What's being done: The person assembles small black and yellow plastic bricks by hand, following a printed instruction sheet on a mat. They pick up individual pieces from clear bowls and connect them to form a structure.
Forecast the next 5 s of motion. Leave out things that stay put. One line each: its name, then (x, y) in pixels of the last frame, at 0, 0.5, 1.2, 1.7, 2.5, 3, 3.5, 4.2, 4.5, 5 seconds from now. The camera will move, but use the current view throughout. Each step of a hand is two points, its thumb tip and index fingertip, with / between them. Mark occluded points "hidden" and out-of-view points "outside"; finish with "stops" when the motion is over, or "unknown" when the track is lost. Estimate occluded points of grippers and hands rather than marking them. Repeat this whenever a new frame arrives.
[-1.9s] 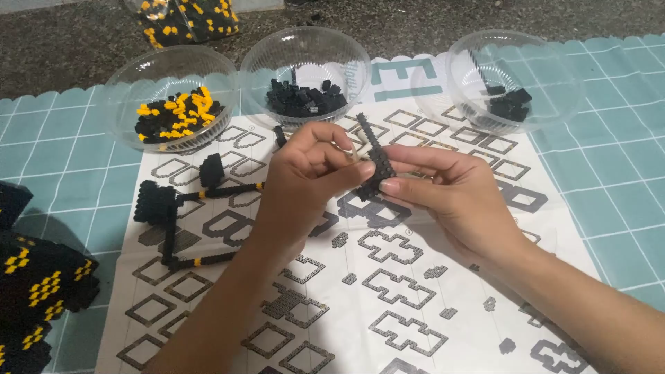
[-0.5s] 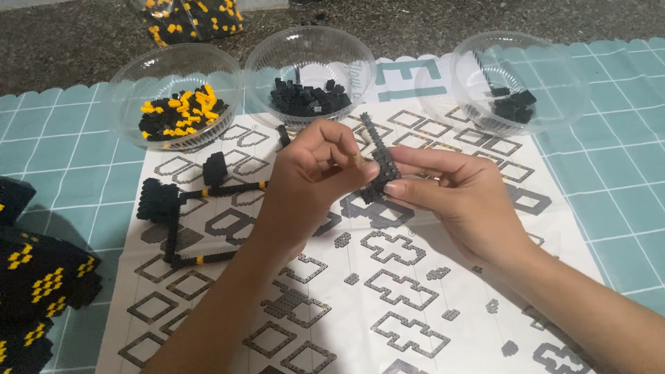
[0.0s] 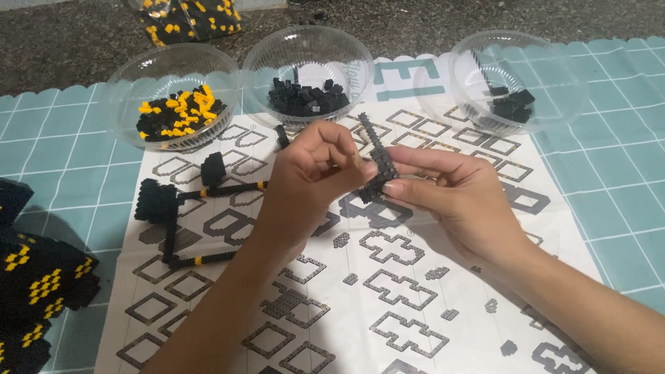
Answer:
black brick assembly with long thin arm: (379, 164) (380, 165) (377, 170) (378, 171) (406, 171) (413, 170) stops
small white plastic hammer: hidden hidden hidden hidden (340, 130) (392, 166) (397, 155) (402, 147) (384, 160) (421, 155)
left hand: (373, 167)/(353, 158) (374, 172)/(354, 161) (372, 175)/(344, 156) (373, 177)/(347, 160) (306, 174)/(310, 154) (349, 219)/(359, 182) (348, 213)/(367, 165) (353, 202)/(375, 150) (334, 212)/(353, 171) (358, 201)/(388, 159)
right hand: (395, 191)/(391, 152) (393, 193)/(388, 152) (391, 198)/(385, 152) (392, 199)/(383, 152) (417, 201)/(404, 157) (417, 203)/(410, 114) (419, 198)/(411, 113) (421, 198)/(414, 118) (419, 199)/(412, 117) (422, 197)/(412, 122)

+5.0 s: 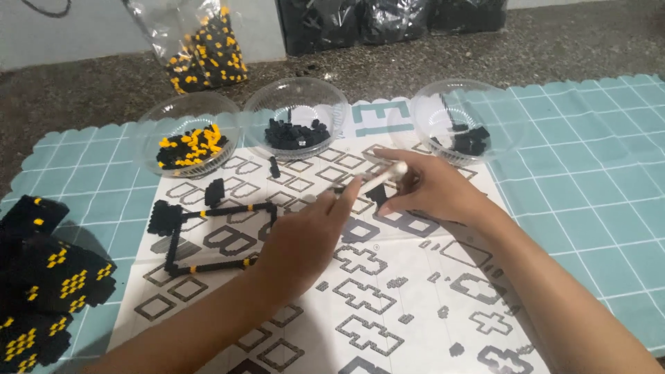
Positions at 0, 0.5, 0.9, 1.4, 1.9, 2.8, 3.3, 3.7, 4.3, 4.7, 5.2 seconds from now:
black brick assembly with long thin arm: (375, 194) (373, 194) (381, 196) (371, 193) (369, 190) (359, 207) (365, 206) (356, 195) (358, 200) (357, 200) (340, 210)
small white plastic hammer: (376, 181) (355, 182) (356, 196) (334, 163) (340, 181) stops
left hand: (331, 219)/(353, 184) (315, 229)/(337, 188) (315, 238)/(338, 202) (301, 196)/(312, 163) (324, 196)/(326, 181) (334, 209)/(343, 194) (333, 212)/(342, 196) (322, 199)/(326, 183) (331, 212)/(332, 180) (343, 227)/(344, 190) (360, 226)/(354, 190)
right hand: (382, 215)/(376, 154) (379, 220)/(374, 156) (382, 217)/(375, 155) (381, 219)/(368, 163) (382, 217)/(364, 160) (372, 202)/(349, 198) (378, 203)/(360, 204) (385, 200)/(375, 196) (384, 208)/(373, 200) (381, 219)/(370, 201) (361, 231)/(352, 205)

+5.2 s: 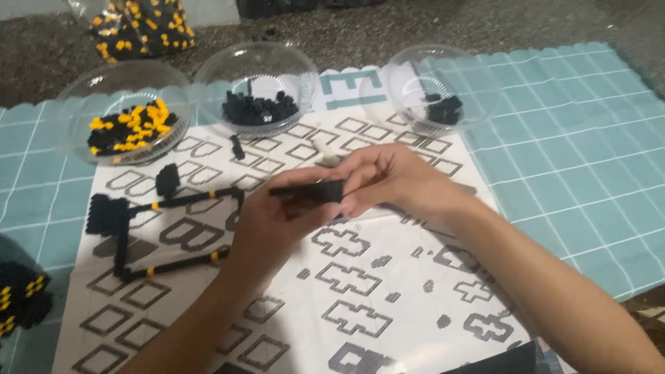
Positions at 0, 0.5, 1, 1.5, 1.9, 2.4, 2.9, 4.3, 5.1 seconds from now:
black brick assembly with long thin arm: (317, 191) (308, 197) (305, 190) (227, 149) (200, 127) (196, 128) (228, 127) (260, 162) (259, 166)
small black brick: hidden hidden hidden hidden hidden hidden (254, 101) (294, 163) (294, 166)
left hand: (340, 207)/(330, 168) (328, 205)/(313, 174) (326, 202)/(303, 161) (242, 144)/(224, 128) (202, 133)/(201, 109) (194, 134)/(199, 112) (214, 139)/(208, 106) (270, 165)/(274, 152) (270, 171)/(276, 152)
right hand: (341, 212)/(329, 184) (331, 214)/(320, 175) (329, 218)/(313, 171) (322, 170)/(314, 151) (267, 78)/(261, 73) (274, 78)/(261, 93) (267, 110)/(251, 89) (300, 177)/(297, 135) (294, 175)/(291, 133)

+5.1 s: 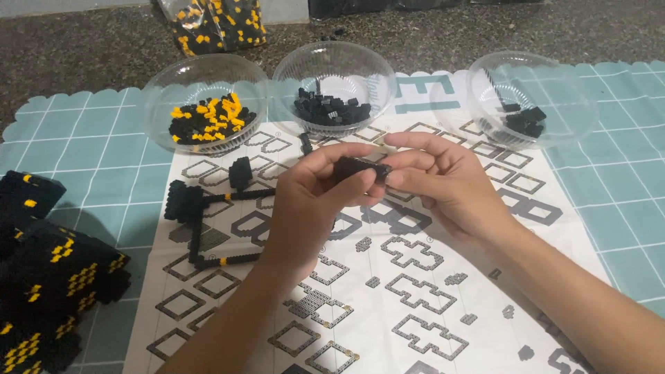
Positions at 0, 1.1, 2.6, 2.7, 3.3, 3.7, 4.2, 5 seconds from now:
black brick assembly with long thin arm: (355, 168) (353, 170) (378, 185) (377, 186) (367, 186) (357, 203) (373, 205) (367, 208)
small black brick: (383, 170) (382, 173) (400, 180) (399, 180) (387, 171) (396, 166) (392, 180) hidden
left hand: (371, 175)/(372, 155) (371, 176)/(371, 161) (380, 191)/(375, 179) (380, 189)/(375, 179) (378, 196)/(382, 170) (384, 198)/(375, 156) (389, 190)/(379, 167) (372, 218)/(377, 190)
right hand: (386, 180)/(381, 136) (390, 180)/(381, 146) (399, 191)/(402, 131) (400, 189)/(402, 131) (402, 192)/(377, 165) (404, 171)/(390, 152) (395, 182)/(380, 168) (417, 179)/(406, 173)

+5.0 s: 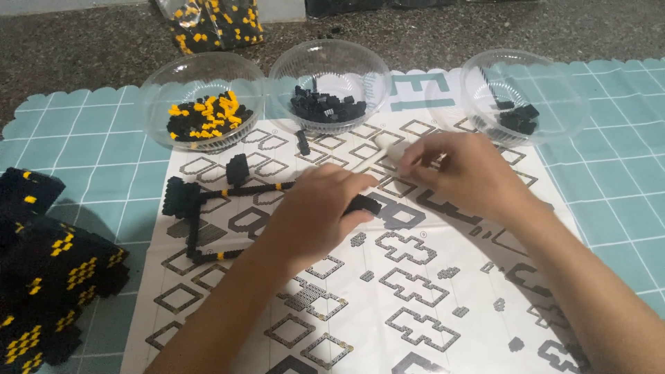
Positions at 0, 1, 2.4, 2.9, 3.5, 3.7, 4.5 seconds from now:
black brick assembly with long thin arm: (362, 205) hidden (349, 187) (353, 186) (353, 187) (354, 187) (344, 188)
small white plastic hammer: (378, 159) (435, 145) (385, 191) (402, 163) (381, 193) (386, 188) (404, 156)
left hand: (366, 214)/(372, 187) (390, 184)/(414, 193) (347, 196)/(349, 190) (348, 193)/(347, 192) (349, 197)/(351, 193) (348, 195)/(350, 194) (345, 195)/(344, 167)
right hand: (411, 176)/(400, 170) (415, 167)/(384, 189) (423, 226)/(430, 236) (441, 222)/(418, 184) (419, 228)/(403, 208) (433, 233)/(426, 232) (442, 185)/(424, 151)

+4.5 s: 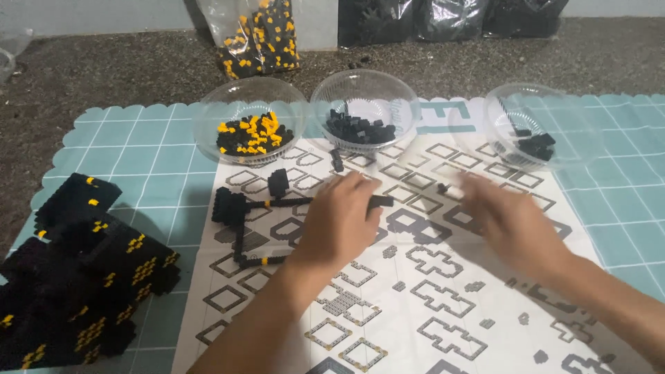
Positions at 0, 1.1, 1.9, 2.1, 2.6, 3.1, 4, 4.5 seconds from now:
black brick assembly with long thin arm: (379, 202) (393, 172) (396, 175) (395, 176) (401, 188) (411, 203) stops
small white plastic hammer: (441, 175) (419, 225) (419, 225) (419, 225) (419, 225) hidden hidden hidden
small black brick: (442, 188) (444, 185) (450, 178) (447, 183) (447, 189) (435, 209) stops
left hand: (380, 208)/(379, 183) (401, 182)/(389, 154) (405, 181)/(396, 159) (402, 181)/(393, 161) (415, 195)/(407, 180) (431, 207)/(418, 196) (431, 209)/(418, 202) (430, 210)/(418, 204)
right hand: (471, 202)/(453, 171) (452, 196)/(443, 183) (458, 189)/(448, 176) (451, 194)/(443, 182) (450, 200)/(444, 182) (443, 216)/(434, 194) stops

